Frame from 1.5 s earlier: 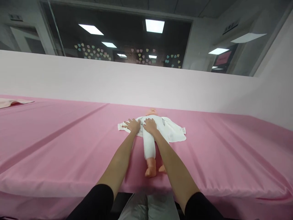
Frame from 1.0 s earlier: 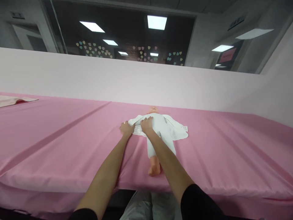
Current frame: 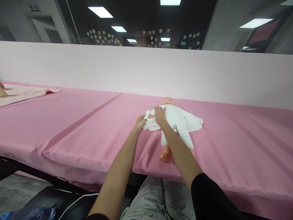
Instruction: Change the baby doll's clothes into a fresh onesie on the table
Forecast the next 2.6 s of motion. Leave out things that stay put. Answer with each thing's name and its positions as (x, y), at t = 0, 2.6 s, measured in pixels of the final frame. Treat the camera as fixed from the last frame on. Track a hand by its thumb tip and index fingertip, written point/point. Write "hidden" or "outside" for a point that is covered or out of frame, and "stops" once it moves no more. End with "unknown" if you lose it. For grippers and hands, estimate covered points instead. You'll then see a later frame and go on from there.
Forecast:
left hand: (146, 122)/(149, 116) (165, 117)/(159, 112)
right hand: (158, 112)/(155, 109) (182, 119)/(186, 114)

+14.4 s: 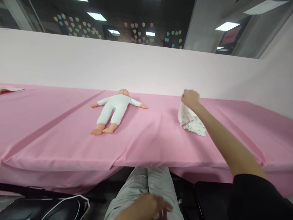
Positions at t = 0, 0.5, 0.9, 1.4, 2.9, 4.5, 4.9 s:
baby doll with white cloth body: (117, 105) (117, 105) (117, 105) (117, 105) (117, 105) (116, 99) (142, 106)
white baby shirt with green print: (188, 117) (131, 127) (142, 137) (150, 120) (155, 136) (161, 119) (161, 119)
left hand: (173, 211)/(175, 202) (138, 98)/(137, 101) (155, 122)/(157, 117) (156, 100)/(143, 101) (138, 112)/(137, 113) (110, 98)/(108, 101) (142, 105)/(136, 102)
right hand: (185, 97)/(185, 96) (134, 121)/(137, 126) (147, 98)/(146, 100) (156, 102)/(161, 99) (175, 114)/(178, 115) (122, 100)/(122, 101) (152, 104)/(151, 105)

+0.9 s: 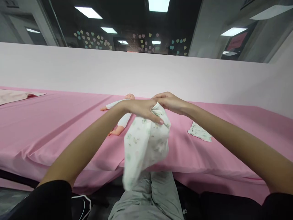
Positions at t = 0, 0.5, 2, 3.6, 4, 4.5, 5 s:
baby doll with white cloth body: (123, 116) (123, 116) (123, 116) (124, 105) (143, 107) (152, 117) (152, 115)
white baby shirt with green print: (146, 139) (155, 123) (159, 140) (166, 123) stops
left hand: (159, 125)/(161, 120) (161, 105)/(149, 105) (143, 116)/(143, 116) (118, 103)/(117, 105) (147, 110)/(142, 106) (156, 118)/(150, 112) (153, 120)/(151, 115)
right hand: (152, 103)/(151, 105) (160, 107)/(166, 104) (180, 118)/(182, 120) (129, 104)/(128, 105) (157, 108)/(156, 109) (167, 116)/(168, 113) (144, 115)/(140, 113)

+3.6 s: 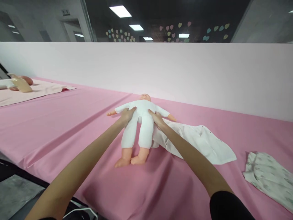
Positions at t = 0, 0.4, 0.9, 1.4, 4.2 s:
baby doll with white cloth body: (142, 112) (186, 142) (197, 153) (196, 152) (210, 163)
white baby shirt with green print: (192, 141) (192, 141) (192, 141) (192, 141) (168, 134)
left hand: (136, 107)/(133, 109) (177, 127)/(167, 118) (188, 140)/(177, 126) (181, 142)/(178, 130) (184, 112)/(183, 112)
right hand: (148, 110)/(148, 111) (193, 126)/(188, 125) (206, 139)/(205, 131) (167, 127)/(162, 123) (177, 126)/(178, 123)

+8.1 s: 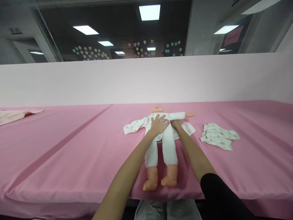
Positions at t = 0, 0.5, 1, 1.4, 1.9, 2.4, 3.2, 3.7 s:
baby doll with white cloth body: (160, 130) (159, 129) (154, 129) (154, 129) (150, 129) (151, 129) (152, 131) (158, 133)
white baby shirt with green print: (155, 126) (155, 126) (163, 129) (160, 127) (156, 126) (158, 125) (155, 128) (158, 129)
left hand: (169, 123)/(169, 122) (176, 126)/(168, 121) (168, 122)/(164, 118) (172, 118)/(175, 112) (170, 115)/(171, 110) (171, 121)/(177, 116) (161, 113)/(162, 112) (154, 122)/(151, 118)
right hand: (169, 120)/(171, 119) (177, 121)/(176, 117) (183, 113)/(184, 113) (184, 111)/(182, 110) (183, 108)/(180, 105) (180, 111)/(177, 110) (161, 118)/(158, 114) unknown

